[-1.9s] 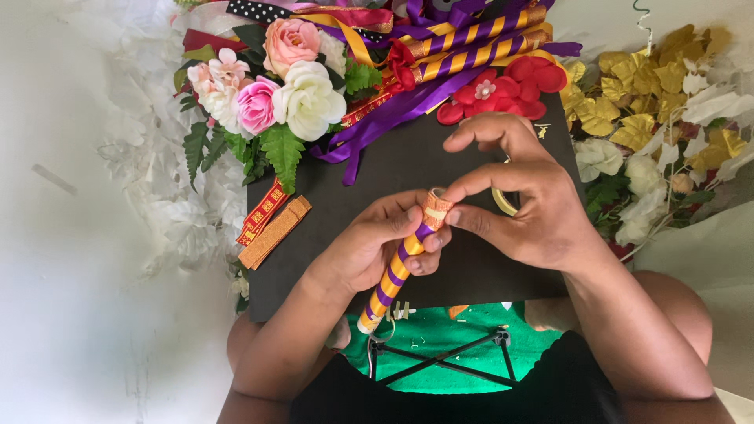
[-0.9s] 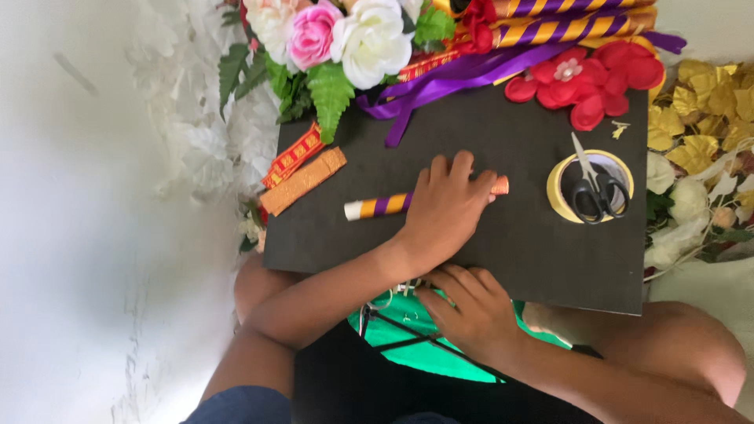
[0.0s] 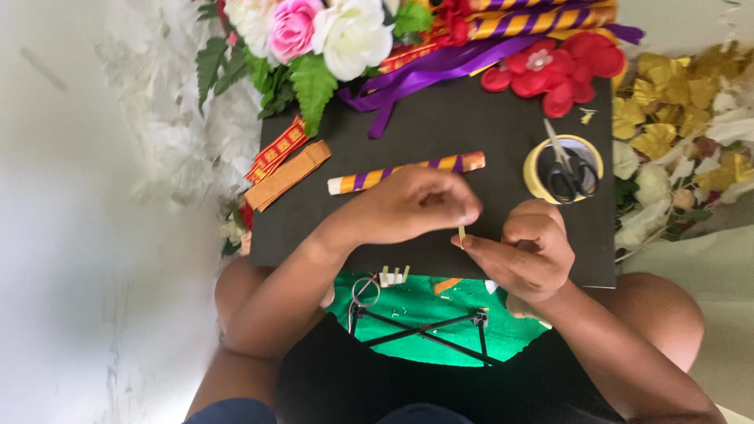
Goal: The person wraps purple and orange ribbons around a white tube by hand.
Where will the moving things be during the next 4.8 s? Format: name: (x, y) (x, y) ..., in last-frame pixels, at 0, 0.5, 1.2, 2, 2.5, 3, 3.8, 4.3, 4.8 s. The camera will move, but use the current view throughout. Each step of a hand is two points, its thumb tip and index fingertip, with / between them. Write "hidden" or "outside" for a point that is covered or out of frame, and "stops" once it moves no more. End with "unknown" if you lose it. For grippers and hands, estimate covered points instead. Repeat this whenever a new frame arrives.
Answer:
orange glitter ribbon strip: hidden hidden hidden hidden (344, 167) (436, 247) (451, 261) (479, 188) (456, 179)
stack of orange glitter ribbon strips: (289, 174) (289, 174) (289, 174) (304, 168) (353, 137) (335, 122) (314, 154) stops
small pale tape piece: (462, 233) (484, 206) (478, 205) (468, 152) (537, 122) (518, 127) (525, 148) (537, 160) (497, 170)
left hand: (471, 211)/(476, 217) (484, 199)/(485, 194) (288, 167)/(298, 150) (291, 170)/(296, 171) (337, 132)/(332, 141) (342, 129)/(323, 111) (451, 270)/(455, 245) (468, 184)/(465, 183) (447, 169)/(477, 167)
right hand: (467, 236)/(467, 244) (476, 250)/(513, 192) (487, 208)/(492, 209) (476, 153)/(487, 161) (546, 124)/(555, 127) (529, 134)/(540, 128) (537, 151)/(551, 140) (550, 165)/(553, 162) (512, 163)/(513, 176)

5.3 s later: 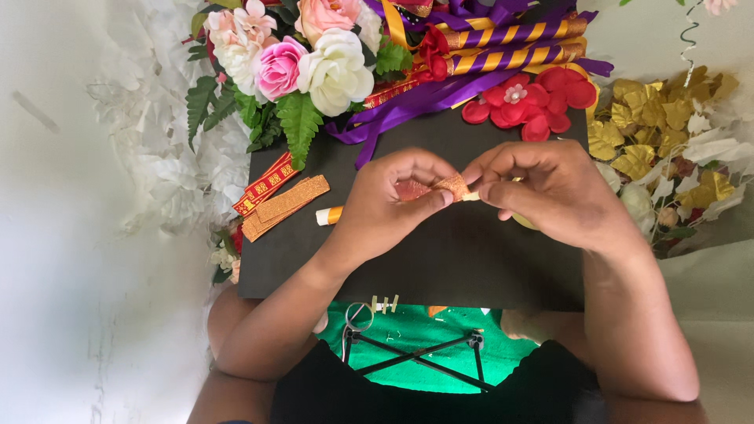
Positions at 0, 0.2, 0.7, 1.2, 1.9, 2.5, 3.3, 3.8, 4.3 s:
purple and orange striped tube: (336, 214) (336, 214) (336, 214) (336, 214) (336, 214) (336, 214) (404, 210) (380, 206) (401, 190)
orange glitter ribbon strip: (438, 188) (444, 192) (456, 210) (457, 210) (428, 193) (477, 196) (543, 175) (502, 184) (491, 170)
small pale tape piece: (470, 197) (466, 200) (466, 204) (464, 207) (425, 159) (461, 178) (551, 142) (495, 152) (470, 133)
left hand: (452, 193)/(458, 181) (459, 195)/(459, 188) (463, 212)/(461, 211) (467, 214)/(466, 207) (427, 167)/(431, 171) (387, 214)/(379, 124) (347, 233)/(340, 215) (395, 160)/(384, 137) (415, 159)/(418, 115)
right hand: (482, 189)/(480, 200) (478, 195)/(472, 202) (478, 201)/(473, 206) (473, 204)/(476, 210) (507, 176)/(481, 163) (468, 190)/(474, 176) (537, 163)/(543, 153) (496, 178)/(493, 159) (485, 158)/(483, 141)

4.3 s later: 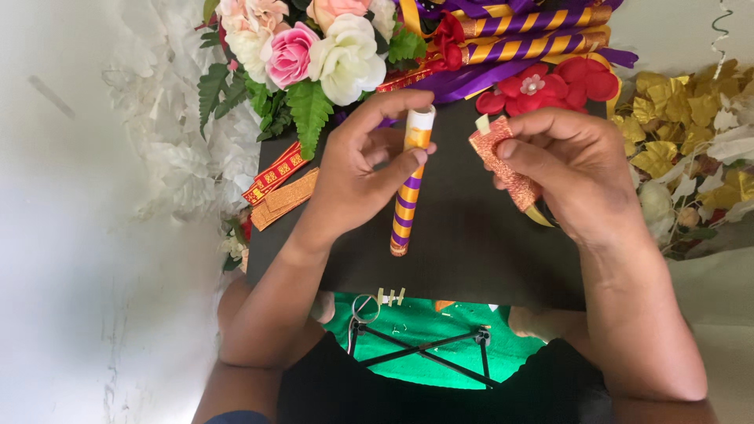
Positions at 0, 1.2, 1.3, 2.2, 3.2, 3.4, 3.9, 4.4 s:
purple and orange striped tube: (410, 181) (445, 193) (444, 193) (446, 189) (449, 195) (452, 183) stops
orange glitter ribbon strip: (504, 163) (510, 150) (509, 151) (498, 150) (500, 155) (508, 146) (507, 147) (501, 142)
small pale tape piece: (483, 124) (464, 151) (465, 150) (452, 146) (469, 157) (474, 146) hidden hidden
left hand: (426, 150)/(430, 104) (466, 176)/(486, 113) (466, 174)/(487, 111) (461, 152)/(476, 108) (452, 154)/(469, 125) (466, 180)/(466, 124) (477, 182)/(463, 132) (472, 176)/(470, 128)
right hand: (498, 151)/(497, 133) (482, 147)/(494, 149) (484, 148)/(496, 150) (470, 152)/(499, 138) (478, 169)/(487, 143) (480, 156)/(494, 131) (472, 155)/(505, 102) (470, 155)/(495, 130)

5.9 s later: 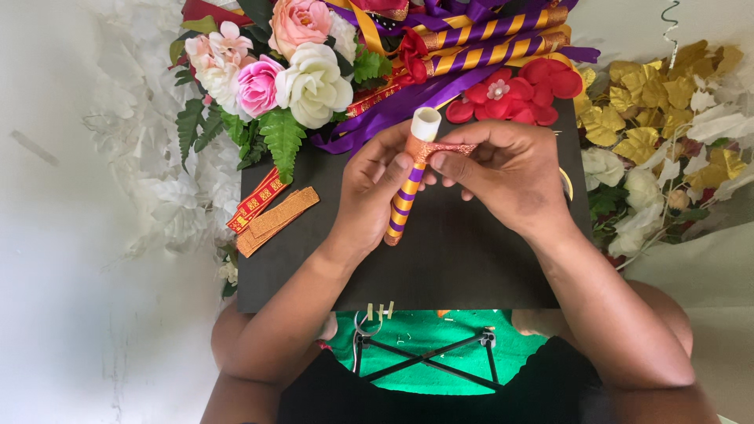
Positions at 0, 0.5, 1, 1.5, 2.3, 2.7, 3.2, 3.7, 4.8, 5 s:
purple and orange striped tube: (410, 179) (404, 179) (405, 181) (409, 184) (420, 185) (403, 179) (378, 167) (383, 173) (405, 195) (407, 194)
orange glitter ribbon strip: (439, 150) (409, 165) (418, 153) (422, 154) (434, 147) (415, 137) (377, 114) (384, 117) (421, 157) (424, 159)
small pale tape piece: (390, 310) (390, 310) (390, 310) (390, 310) (390, 310) (390, 310) (388, 310) (442, 205) (435, 169) (431, 171)
left hand: (408, 159)/(420, 127) (389, 149)/(413, 128) (388, 158)/(416, 131) (399, 164)/(417, 140) (421, 162)/(442, 136) (414, 151)/(423, 136) (379, 129)/(388, 118) (385, 133)/(397, 125) (422, 170)/(424, 153) (426, 174)/(428, 154)
right hand: (432, 156)/(437, 149) (415, 179)/(408, 178) (439, 152)/(435, 152) (437, 152)/(438, 148) (426, 162)/(431, 129) (447, 150)/(456, 127) (399, 305)/(391, 316) (452, 203)/(458, 201) (442, 167)/(444, 175) (438, 168)/(441, 177)

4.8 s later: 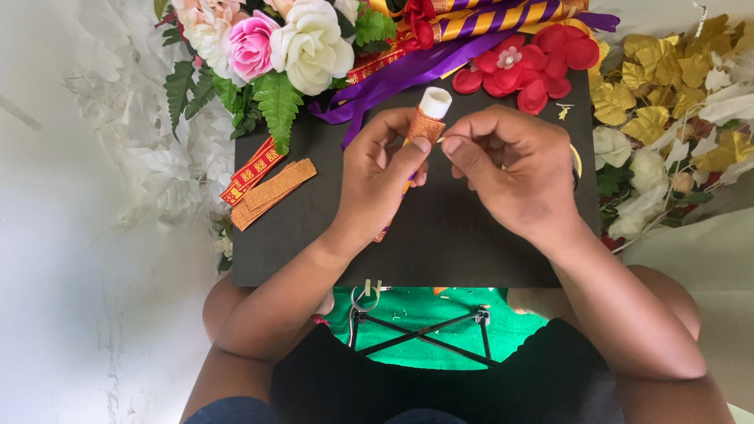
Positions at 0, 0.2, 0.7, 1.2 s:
purple and orange striped tube: (408, 167) (409, 167) (418, 173) (422, 195)
orange glitter ribbon strip: (425, 127) (429, 130) (437, 133) (442, 144)
small pale tape piece: (441, 139) (436, 141) (438, 147) (442, 154)
left hand: (426, 141)/(429, 123) (431, 145)/(433, 124) (437, 153)/(443, 129) (424, 159)/(461, 152)
right hand: (448, 137)/(450, 147) (443, 139)/(446, 149) (448, 133)/(458, 145) (483, 141)/(454, 129)

